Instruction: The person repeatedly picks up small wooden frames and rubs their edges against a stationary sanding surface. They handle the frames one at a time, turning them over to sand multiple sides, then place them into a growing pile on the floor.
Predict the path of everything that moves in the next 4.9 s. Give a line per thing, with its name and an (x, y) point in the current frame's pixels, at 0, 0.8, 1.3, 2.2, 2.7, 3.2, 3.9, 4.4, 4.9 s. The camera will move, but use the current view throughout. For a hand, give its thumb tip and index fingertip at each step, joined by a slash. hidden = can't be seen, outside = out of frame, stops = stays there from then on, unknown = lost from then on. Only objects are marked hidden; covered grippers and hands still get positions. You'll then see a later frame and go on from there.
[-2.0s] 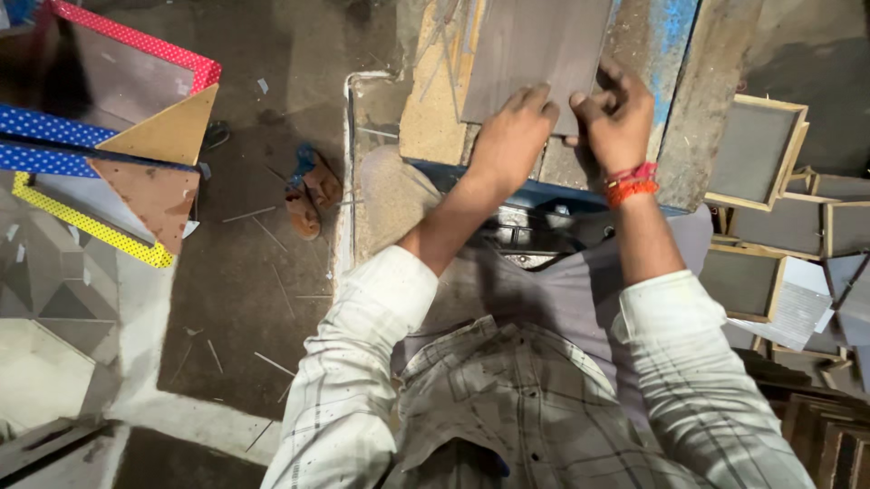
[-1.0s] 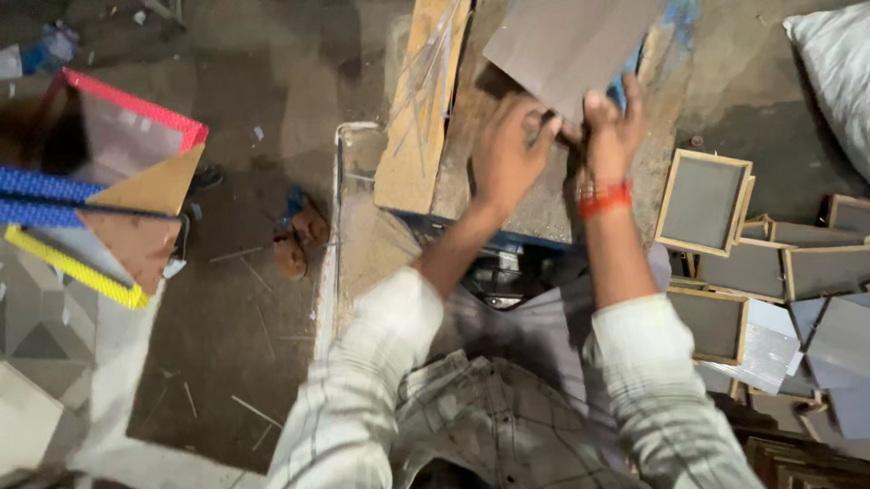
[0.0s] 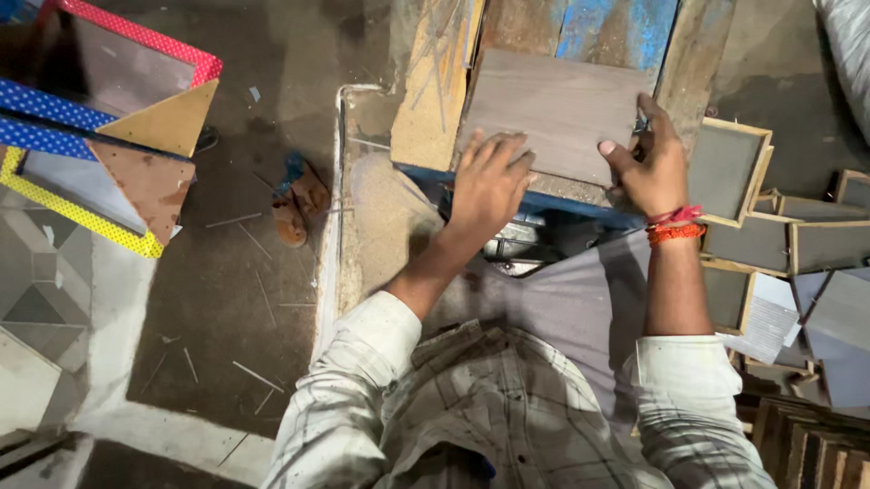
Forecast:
wooden frame with brown woodgrain backing: (555, 117) (544, 92) (556, 44) (683, 70) (701, 143) outside stops
wooden frame with blue-grey backing: hidden hidden hidden hidden hidden hidden (688, 138) (840, 69) (531, 119)
left hand: (532, 177)/(531, 156) (514, 148)/(528, 129) (527, 91)/(543, 75) (565, 75)/(590, 67) (660, 180)/(688, 169) (604, 186)/(613, 157) (601, 193)/(617, 162) (608, 141)/(610, 100) (470, 178)/(470, 162)
right hand: (606, 151)/(642, 102) (593, 120)/(631, 68) (610, 61)/(646, 11) (706, 148)/(760, 113) (748, 196)/(734, 183) (761, 213)/(761, 201) (674, 166)/(687, 153) (820, 193)/outside (570, 174)/(585, 134)

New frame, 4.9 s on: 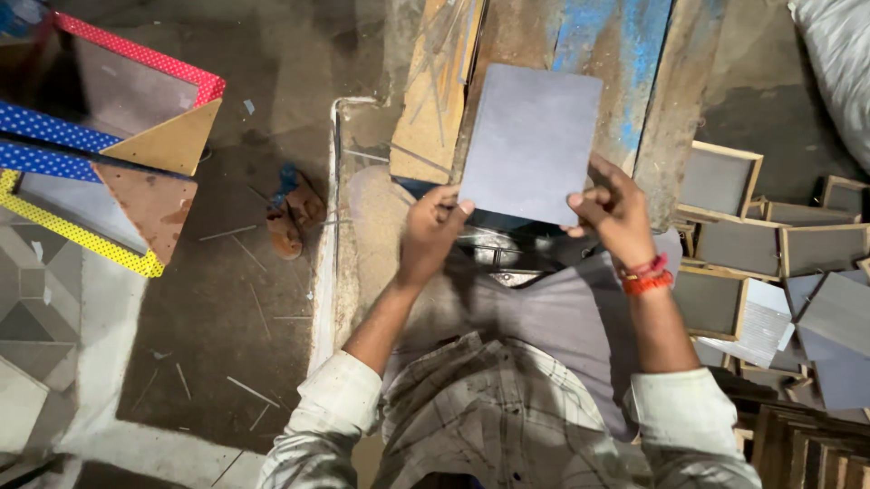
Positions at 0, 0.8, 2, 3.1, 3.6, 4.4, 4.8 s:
wooden frame with blue-grey backing: (533, 143) (513, 129) (519, 39) (614, 146) (556, 150) (536, 111) (545, 82)
left hand: (470, 202)/(470, 185) (452, 187)/(446, 174) (543, 56)/(547, 34) (550, 176)/(546, 165) (500, 179)/(496, 156) (516, 162)/(529, 142) (515, 131)/(535, 113)
right hand: (574, 198)/(587, 157) (553, 179)/(567, 135) (575, 50)/(586, 17) (706, 147)/(785, 105) (616, 187)/(644, 137) (596, 142)/(621, 96) (602, 112)/(629, 67)

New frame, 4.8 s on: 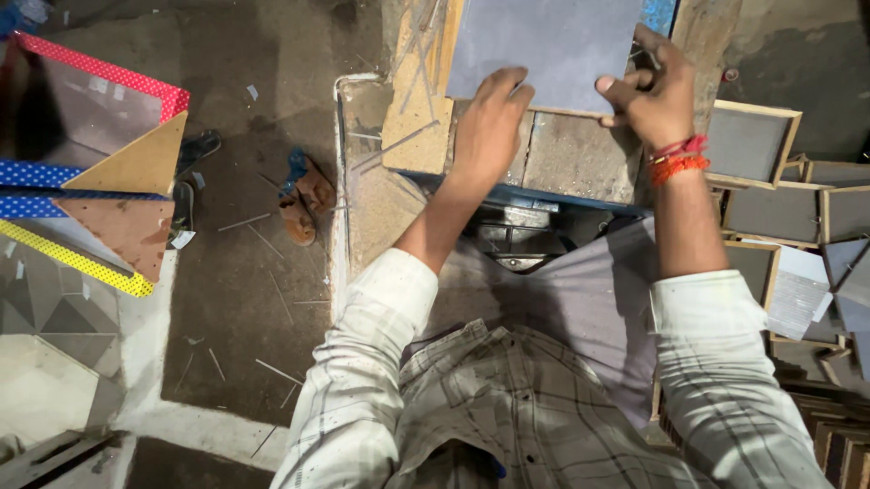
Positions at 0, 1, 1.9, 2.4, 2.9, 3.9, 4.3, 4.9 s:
wooden frame with blue-grey backing: (546, 48) (557, 10) outside (675, 74) (671, 184) (787, 292) stops
wooden frame with ribbed grey backing: hidden hidden hidden hidden hidden hidden (832, 214) (601, 122)
left hand: (508, 112)/(528, 90) (545, 42)/(545, 36) (577, 65)/(588, 42) (591, 150)/(623, 133) (630, 255)/(659, 234) (602, 229)/(621, 197) (632, 221)/(647, 193) (527, 177)/(526, 146)
right hand: (603, 83)/(633, 29) (618, 8)/outside (645, 6)/outside (693, 148)/(726, 99) (762, 218)/(738, 203) (678, 277)/(681, 272) (744, 256)/(814, 253) (661, 192)/(679, 149)

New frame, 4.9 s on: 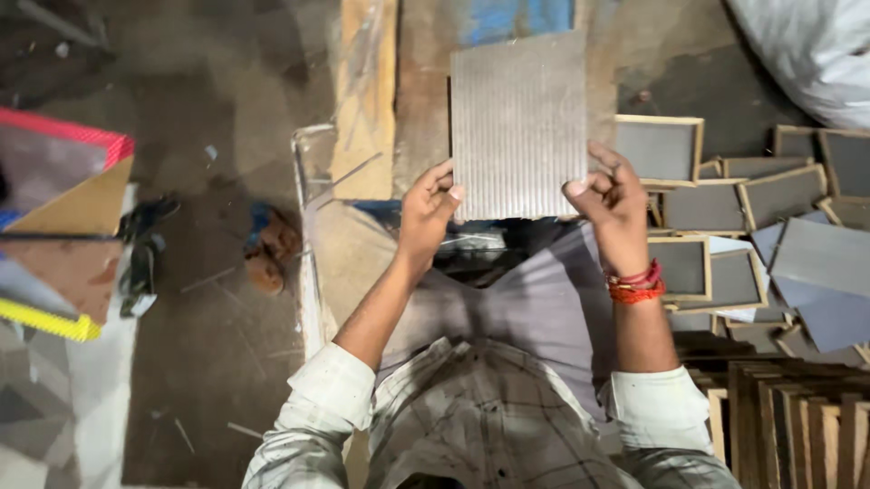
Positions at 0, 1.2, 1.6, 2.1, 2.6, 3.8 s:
wooden frame with ribbed grey backing: (518, 129) (438, 107) (439, 92) (443, 69) (436, 47) (489, 142)
left hand: (460, 188)/(457, 161) (435, 201)/(430, 175) (439, 166)/(445, 154) (455, 111)/(456, 100) (474, 57)/(474, 51) (449, 194)/(442, 168)
right hand: (580, 184)/(590, 145) (479, 163)/(498, 118) (481, 134)/(499, 90) (487, 87)/(502, 48) (487, 34)/(503, 11) (546, 154)/(567, 110)

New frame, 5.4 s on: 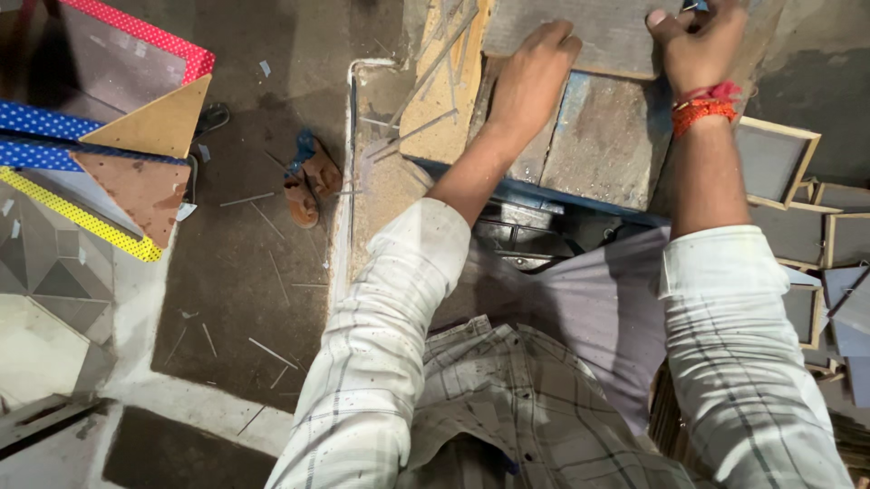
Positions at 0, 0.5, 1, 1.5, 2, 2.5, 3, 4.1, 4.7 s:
wooden frame with ribbed grey backing: (578, 27) (582, 11) outside (723, 82) (805, 169) (803, 308) (834, 379) stops
wooden frame with cream backing: hidden hidden hidden hidden hidden hidden (744, 204) outside (586, 155)
left hand: (554, 58)/(571, 38) (582, 21)/(586, 13) (590, 28)/outside (693, 157)/(687, 127) (652, 144)/(642, 94) (606, 163)/(610, 151) (611, 159)/(611, 148) (680, 121)/(703, 65) (516, 157)/(519, 138)

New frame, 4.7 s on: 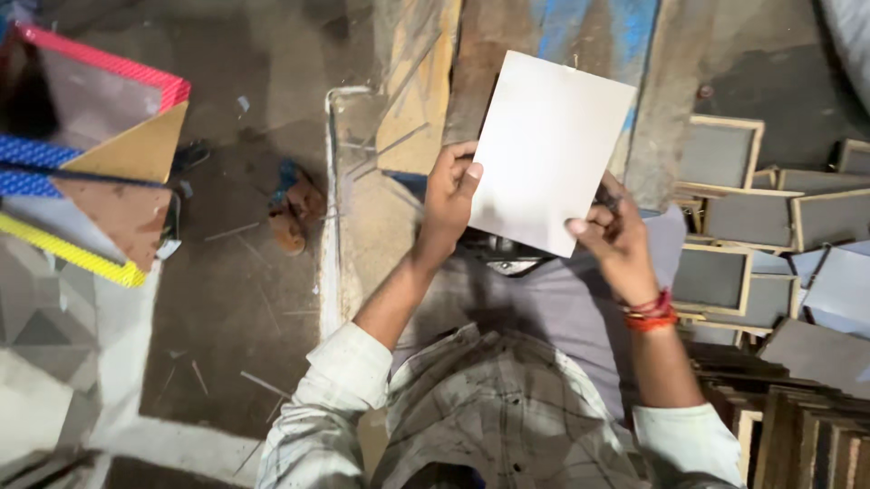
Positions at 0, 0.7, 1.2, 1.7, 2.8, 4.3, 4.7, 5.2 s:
wooden frame with cream backing: (551, 152) (503, 111) (507, 77) (513, 40) (646, 106) (542, 60) (551, 21) outside
left hand: (483, 159)/(485, 141) (501, 201)/(509, 174) (488, 161)/(515, 129) (521, 78)/(534, 43) (531, 150)/(528, 127) (508, 105)/(526, 88) (532, 51)/(542, 36) (569, 65)/(580, 44)
right hand: (582, 221)/(605, 173) (536, 171)/(558, 111) (542, 126)/(563, 68) (556, 47)/(569, 12) (684, 133)/(753, 92) (601, 73)/(635, 25) (609, 17)/outside (647, 17)/outside

